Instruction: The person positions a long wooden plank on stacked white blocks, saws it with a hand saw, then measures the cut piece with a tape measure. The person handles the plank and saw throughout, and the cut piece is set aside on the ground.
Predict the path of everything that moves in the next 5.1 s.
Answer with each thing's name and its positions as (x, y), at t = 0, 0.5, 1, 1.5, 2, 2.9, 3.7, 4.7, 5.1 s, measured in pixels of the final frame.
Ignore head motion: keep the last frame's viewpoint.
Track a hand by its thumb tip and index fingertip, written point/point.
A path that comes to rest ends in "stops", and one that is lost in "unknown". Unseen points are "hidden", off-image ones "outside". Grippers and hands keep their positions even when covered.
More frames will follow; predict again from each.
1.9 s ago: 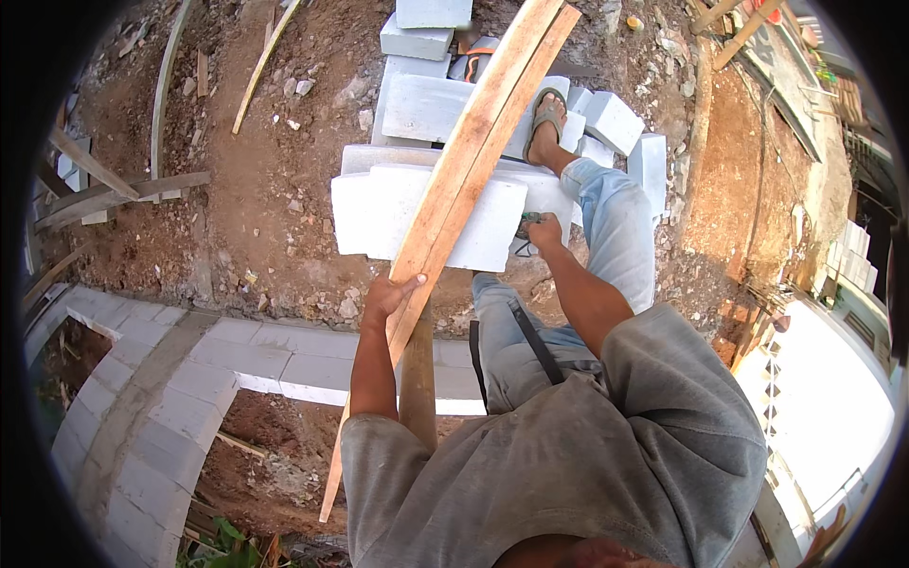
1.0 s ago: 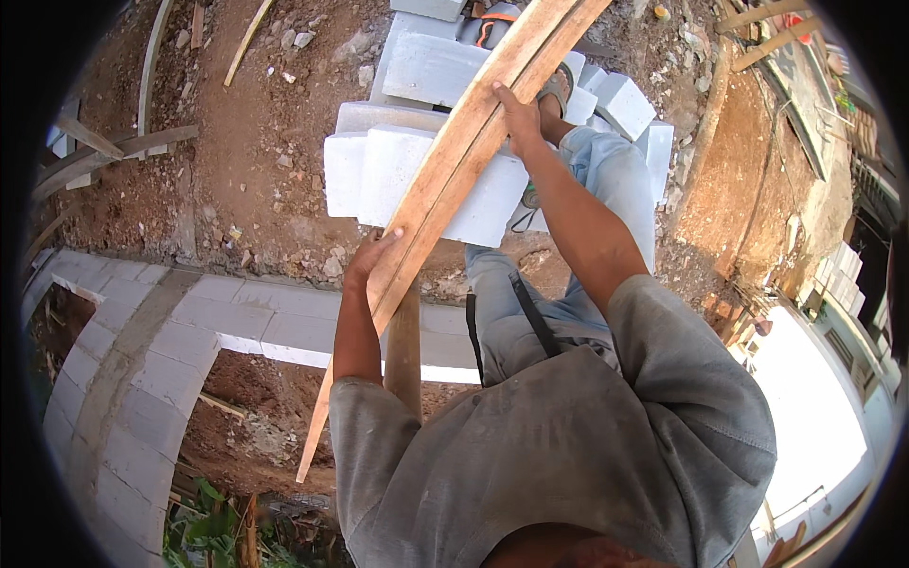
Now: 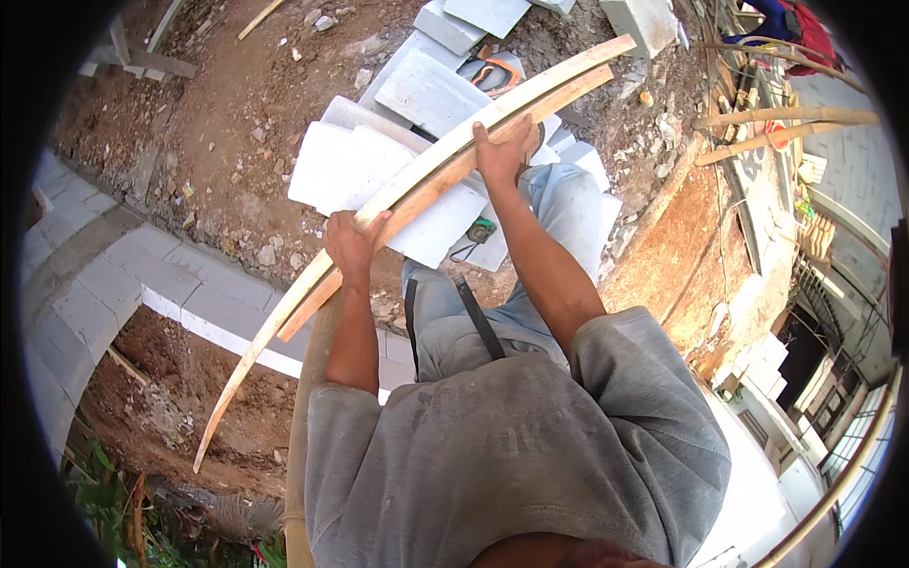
long pale wooden plank: (366, 216) (371, 220) (387, 205) (383, 210) (376, 178) (390, 169) (375, 211) (364, 188) (372, 181)
shorter reddish wooden plank: (454, 170) (493, 149) (517, 136) (516, 136) (508, 104) (522, 97) (508, 122) (453, 137) (475, 120)
hand saw with orange handle: (497, 75) (497, 75) (497, 75) (497, 75) (497, 75) (497, 75) (519, 86) (753, 195) (742, 157)
left hand: (389, 215)/(354, 220) (361, 237)/(337, 236) (360, 237)/(341, 234) (366, 260)/(340, 228) (375, 220)/(346, 186) (373, 226)/(347, 193) (400, 218)/(363, 189) (410, 180)/(391, 150) (400, 188)/(380, 157)
right hand: (473, 128)/(533, 116) (567, 94)/(556, 101) (590, 78)/(579, 91) (581, 70)/(577, 87) (584, 39)/(587, 58) (624, 36)/(615, 34) (480, 84)/(499, 92) (703, 228)/(706, 229) (720, 235)/(723, 242)

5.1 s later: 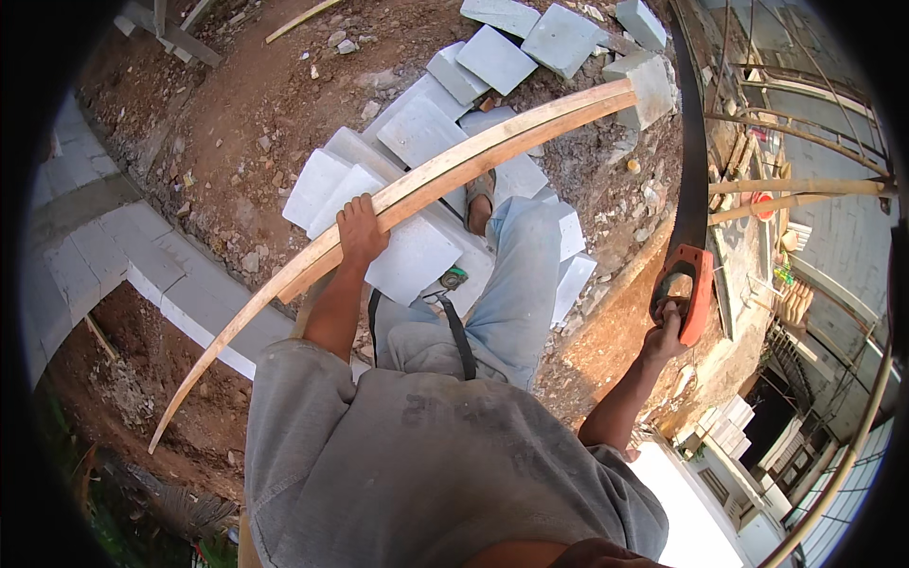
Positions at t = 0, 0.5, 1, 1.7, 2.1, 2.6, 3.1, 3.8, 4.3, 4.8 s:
long pale wooden plank: (358, 217) (356, 243) (341, 236) stops
shorter reddish wooden plank: (457, 176) (462, 206) (440, 186) stops
hand saw with orange handle: (690, 239) (713, 54) hidden hidden hidden outside (184, 38) (201, 115) (194, 116) (223, 96)
left hand: (382, 229)/(368, 197) (392, 256)/(351, 223) (294, 396)/(317, 405) (367, 207)/(377, 220) (251, 271)/(268, 276) (351, 129)/(366, 135) (425, 97)/(435, 102) (485, 115)/(484, 106) (586, 58)/(577, 53) (614, 95)/(606, 100)
right hand: (671, 303)/(673, 310) (727, 166)/(728, 166) (719, 62)/(727, 71) outside outside outside (182, 2)/(175, 18) (183, 106)/(186, 108) (188, 117)/(187, 114) (224, 88)/(228, 97)

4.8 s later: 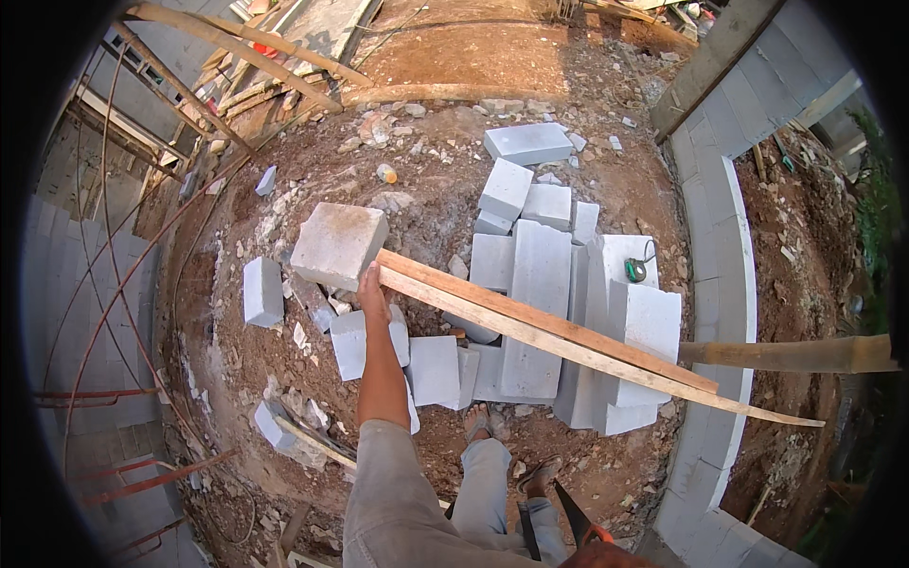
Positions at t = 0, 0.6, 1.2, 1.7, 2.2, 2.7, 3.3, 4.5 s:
hand saw with orange handle: (581, 524) (581, 506) (649, 532) (713, 490) (737, 485) (716, 499) (678, 515) (712, 501)
left hand: (372, 262)/(376, 260) (366, 258)/(371, 255) (355, 247)/(361, 244) (352, 241)/(360, 238) (343, 240)/(354, 236) (614, 339)/(602, 309) (675, 396)/(679, 361) (676, 396)/(676, 366)
right hand: (587, 531)/(588, 522) (582, 532)/(583, 532) (616, 558)/(616, 558) (702, 531)/(696, 537) (745, 526)/(743, 529) (708, 544)/(704, 547) (666, 560)/(667, 559) (707, 550)/(705, 553)

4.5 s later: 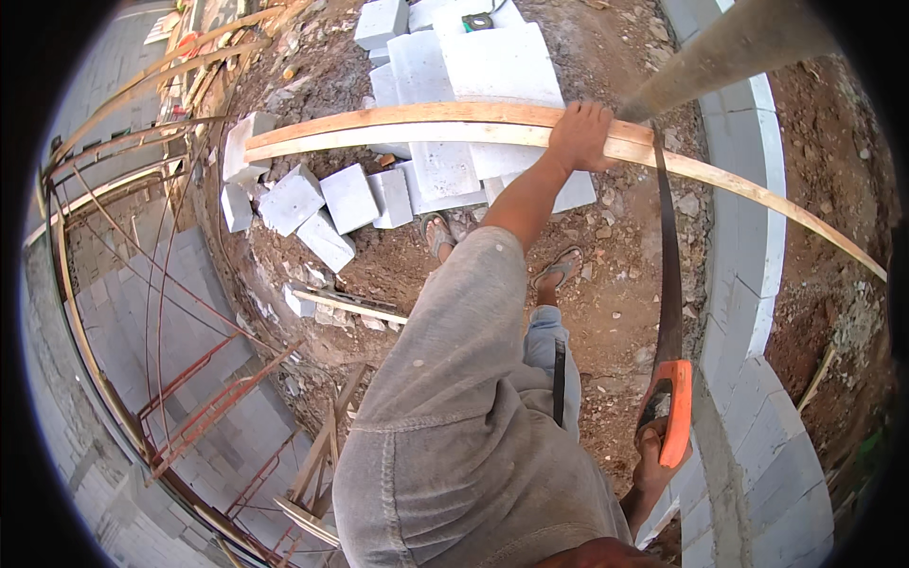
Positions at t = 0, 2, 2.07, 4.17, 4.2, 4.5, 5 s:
hand saw with orange handle: (670, 341) (658, 227) (656, 225) (638, 160) (629, 170) (617, 275) (619, 262)
left hand: (616, 163)/(602, 120) (609, 166)/(602, 125) (609, 166)/(601, 125) (580, 160)/(572, 117) stops
right hand: (647, 433)/(646, 436) (623, 295)/(625, 296) (631, 295)/(633, 298) (595, 253)/(599, 258) (592, 252)/(596, 257) (592, 345)/(598, 332) (601, 318)/(612, 303)

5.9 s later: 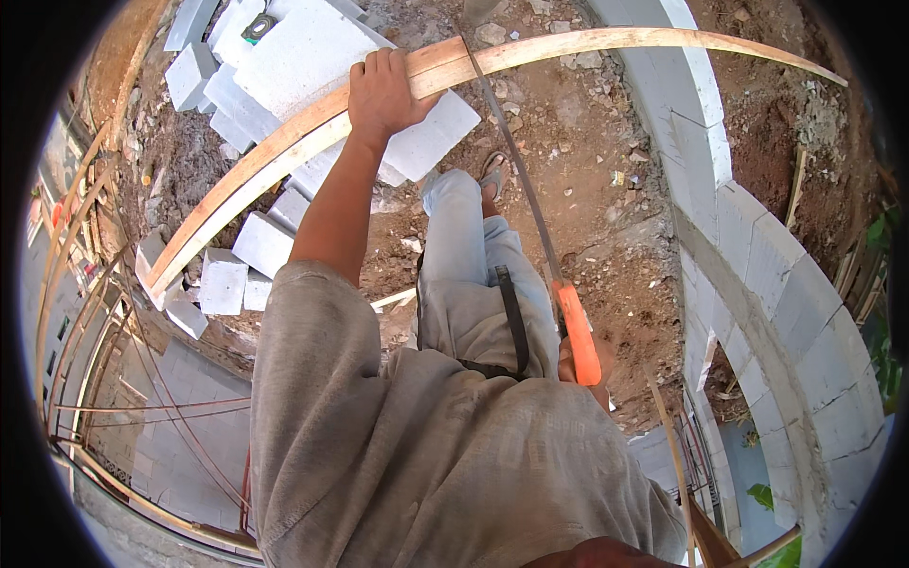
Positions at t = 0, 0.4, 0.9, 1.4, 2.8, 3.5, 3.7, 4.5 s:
hand saw with orange handle: (557, 275) (541, 224) (541, 224) (542, 222) (496, 73) (561, 282) (492, 48) (562, 277)
right hand: (559, 349)/(554, 325) (548, 298)/(547, 290) (549, 299)/(551, 294) (551, 290)/(546, 277) (503, 151)/(509, 157) (558, 321)/(559, 309) (500, 125)/(501, 119) (568, 356)/(565, 341)

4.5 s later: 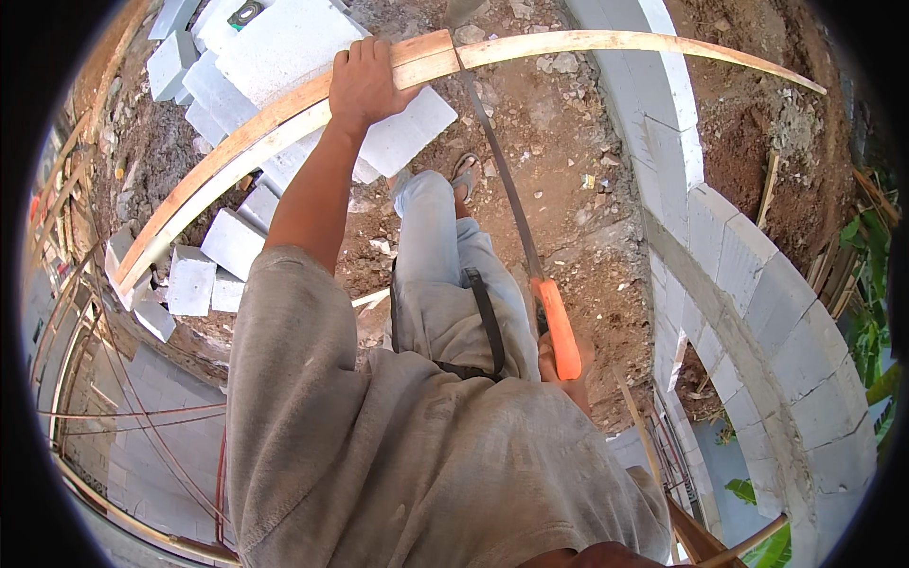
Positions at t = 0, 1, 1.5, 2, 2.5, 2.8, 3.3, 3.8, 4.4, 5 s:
hand saw with orange handle: (537, 273) (532, 268) (529, 254) (525, 239) (522, 236) (480, 61) (554, 226) (483, 87) (484, 120) (518, 242)
left hand: (418, 84)/(385, 47) (416, 80)/(384, 43) (415, 80)/(377, 46) (416, 85)/(379, 46) (422, 78)/(388, 40) (423, 54)/(386, 22) (415, 76)/(380, 40) (424, 71)/(393, 36) (417, 75)/(387, 39) (420, 80)/(389, 47)
right hand: (544, 352)/(540, 337) (535, 345)/(531, 326) (538, 330)/(530, 307) (533, 317)/(528, 297) (530, 315)/(525, 305) (483, 117)/(491, 124) (574, 314)/(581, 316) (485, 149)/(486, 151) (490, 196)/(491, 195) (519, 296)/(517, 286)

